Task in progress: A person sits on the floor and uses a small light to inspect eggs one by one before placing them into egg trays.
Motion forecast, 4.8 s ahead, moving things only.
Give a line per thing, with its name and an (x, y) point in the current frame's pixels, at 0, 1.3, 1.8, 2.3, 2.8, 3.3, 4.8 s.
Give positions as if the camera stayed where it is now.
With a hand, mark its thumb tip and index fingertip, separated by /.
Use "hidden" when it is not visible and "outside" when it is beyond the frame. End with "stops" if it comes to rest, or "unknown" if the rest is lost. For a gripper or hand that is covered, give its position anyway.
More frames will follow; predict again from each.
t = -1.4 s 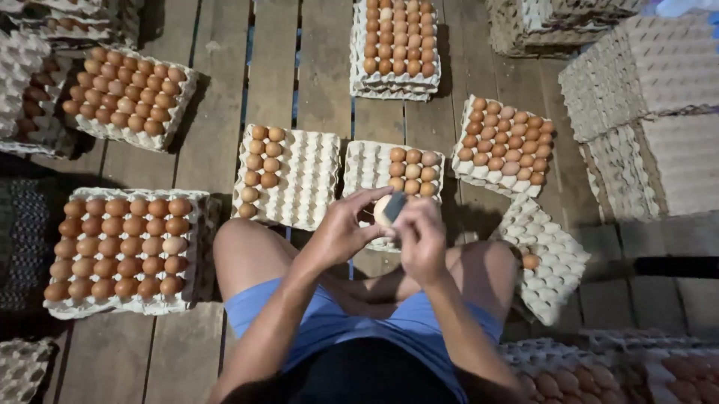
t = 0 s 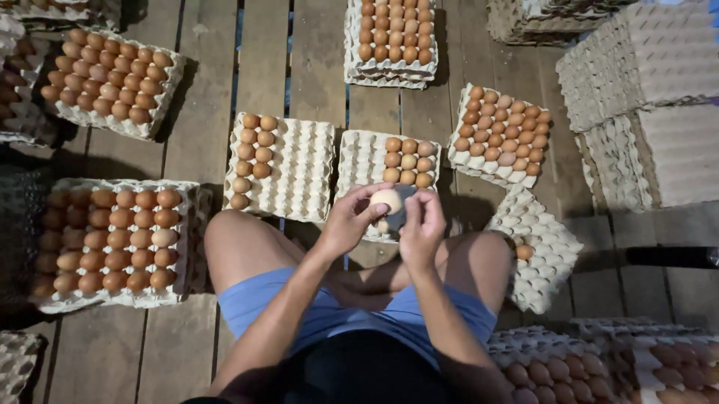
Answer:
left hand: (386, 205)/(385, 182) (395, 214)/(392, 182) (401, 223)/(396, 193) (390, 214)/(388, 185) (391, 215)/(381, 182) (389, 206)/(375, 175) (387, 211)/(377, 175)
right hand: (415, 195)/(412, 202) (416, 193)/(412, 196) (424, 202)/(421, 205) (411, 206)/(411, 208) (407, 211)/(410, 214) (403, 194)/(400, 200) (413, 184)/(402, 188)

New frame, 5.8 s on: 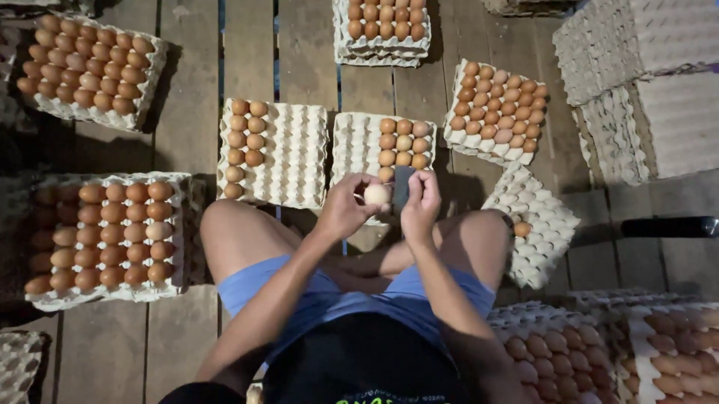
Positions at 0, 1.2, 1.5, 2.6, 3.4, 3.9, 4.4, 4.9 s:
pale cream egg: (377, 195) (369, 211) (370, 210) (376, 207) (376, 207) hidden hidden hidden
brown egg: (254, 158) (254, 158) (254, 158) hidden hidden (285, 188) (319, 187) (345, 182)
dark grey scrubbing pad: (402, 186) (392, 197) (392, 198) hidden (306, 180) (329, 209) (341, 197) (363, 192)
left hand: (383, 207)/(376, 181) (371, 224)/(370, 205) (375, 222)/(370, 205) (267, 173)/(262, 154) (264, 171)/(258, 154) (297, 201)/(295, 185) (325, 195)/(321, 179) (356, 188)/(353, 168)
right hand: (416, 176)/(412, 181) (398, 189)/(398, 192) (397, 188)/(397, 192) (304, 187)/(303, 177) (307, 187)/(312, 181) (331, 213)/(335, 210) (347, 193)/(351, 193) (370, 187)/(371, 188)

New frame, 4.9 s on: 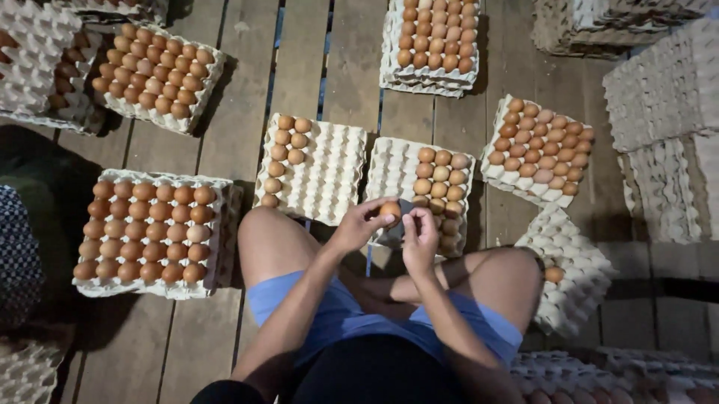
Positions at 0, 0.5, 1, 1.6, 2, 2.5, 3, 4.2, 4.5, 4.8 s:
brown egg: (389, 212) (398, 218) (399, 211) (407, 210) (400, 206) (401, 210) (409, 218) (397, 216) (404, 224) (399, 225)
dark grey scrubbing pad: (400, 220) (411, 216) (412, 216) (424, 212) (416, 211) (415, 214) (420, 215) (409, 223) stops
left hand: (394, 216)/(393, 196) (403, 223)/(399, 204) (406, 216)/(397, 196) (417, 217)/(407, 193) (407, 212)/(398, 190) (408, 215)/(400, 192) (417, 224)/(408, 201) (406, 226)/(399, 201) (412, 234)/(402, 206) (405, 233)/(400, 208)
right hand: (408, 216)/(408, 217) (420, 212)/(419, 214) (418, 212)/(416, 221) (432, 212)/(428, 223) (421, 207)/(418, 217) (423, 210)/(420, 219) (434, 210)/(430, 213) (419, 220)/(416, 226) (426, 220)/(422, 225) (422, 217)/(417, 222)

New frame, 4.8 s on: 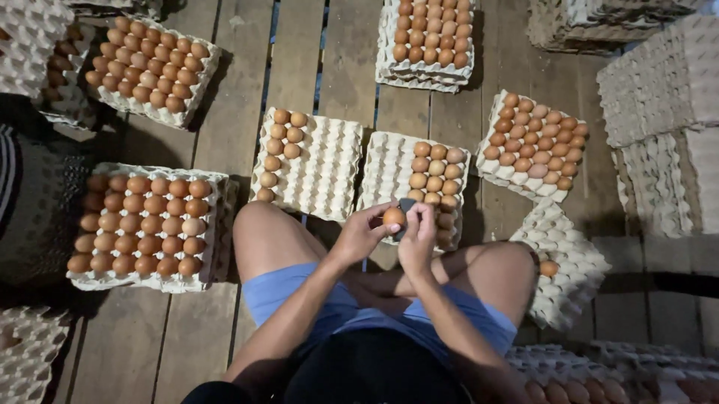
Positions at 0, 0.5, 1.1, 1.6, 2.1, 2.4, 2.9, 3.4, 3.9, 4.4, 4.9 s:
brown egg: (393, 218) (386, 211) (396, 207) (403, 214) (404, 216) (405, 216) (399, 207) (400, 222) (405, 219) (397, 200) (395, 207)
dark grey scrubbing pad: (406, 213) (398, 217) (411, 213) (419, 209) (419, 213) (421, 214) (415, 212) (418, 217) (419, 209) (411, 212) (411, 214)
left hand: (399, 226)/(394, 201) (396, 222)/(389, 197) (405, 217)/(398, 190) (412, 223)/(405, 193) (412, 229)/(406, 198) (416, 230)/(408, 197) (406, 218)/(398, 190) (410, 234)/(404, 202) (415, 231)/(407, 198) (409, 212)/(401, 182) (406, 219)/(398, 189)
right hand: (416, 210)/(411, 215) (408, 208)/(404, 216) (416, 214)/(412, 226) (432, 207)/(425, 218) (431, 208)/(427, 215) (431, 208)/(427, 216) (420, 210)/(416, 221) (428, 218)/(423, 224) (428, 211)/(426, 215) (417, 209)/(415, 215) (418, 213)/(413, 217)

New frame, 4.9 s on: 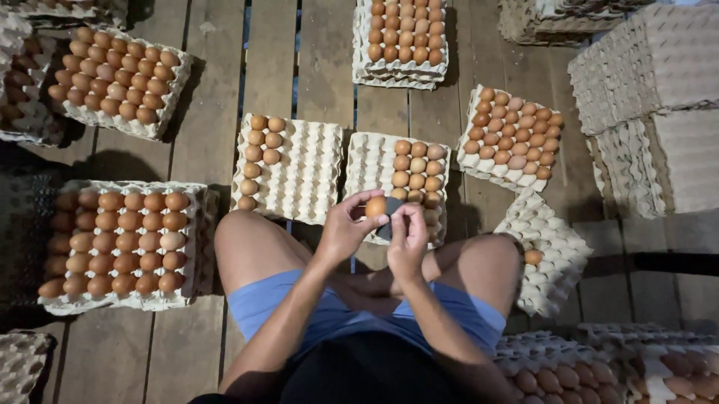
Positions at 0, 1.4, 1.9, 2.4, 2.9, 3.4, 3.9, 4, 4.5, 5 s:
brown egg: (376, 208) (372, 214) (371, 219) (381, 227) (376, 221) (384, 228) (375, 234) (370, 233) (380, 225) (370, 199)
dark grey scrubbing pad: (392, 213) (387, 217) (385, 224) (394, 215) (391, 226) (398, 224) (383, 230) (380, 229) (393, 225) (427, 210)
left hand: (388, 219)/(378, 189) (384, 225)/(375, 197) (385, 234)/(375, 202) (389, 239)/(382, 206) (388, 234)/(379, 206) (397, 241)/(391, 211) (379, 244)/(377, 209) (378, 238)/(376, 211) (384, 232)/(379, 208) (379, 205)/(370, 187)
right hand: (399, 212)/(395, 217) (395, 213)/(391, 222) (393, 217)/(389, 225) (403, 216)/(398, 220) (395, 223)/(393, 232) (406, 220)/(402, 226) (384, 223)/(388, 231) (382, 229)/(387, 238) (400, 217)/(392, 216) (442, 208)/(437, 206)

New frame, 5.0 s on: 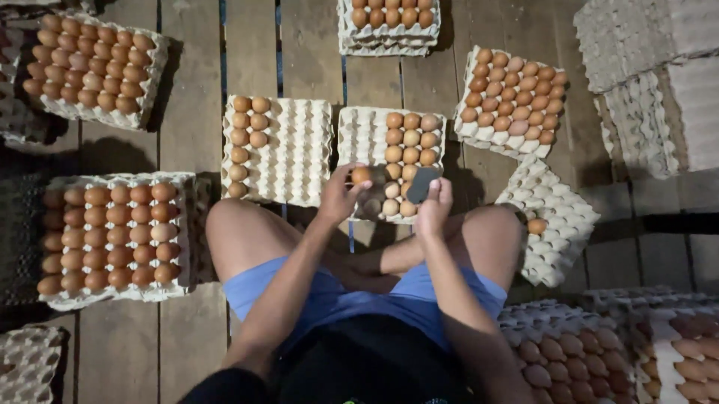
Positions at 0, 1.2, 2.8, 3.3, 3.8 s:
brown egg: (361, 176) (377, 188) hidden hidden hidden
dark grey scrubbing pad: (422, 184) (403, 190) (365, 139) (364, 130) (363, 145)
left hand: (370, 182)/(360, 163) (378, 203)/(379, 180) unknown
right hand: (438, 181)/(432, 179) (416, 183)/(413, 183) (350, 175)/(352, 148) (350, 174)/(351, 148) (349, 179)/(349, 155)

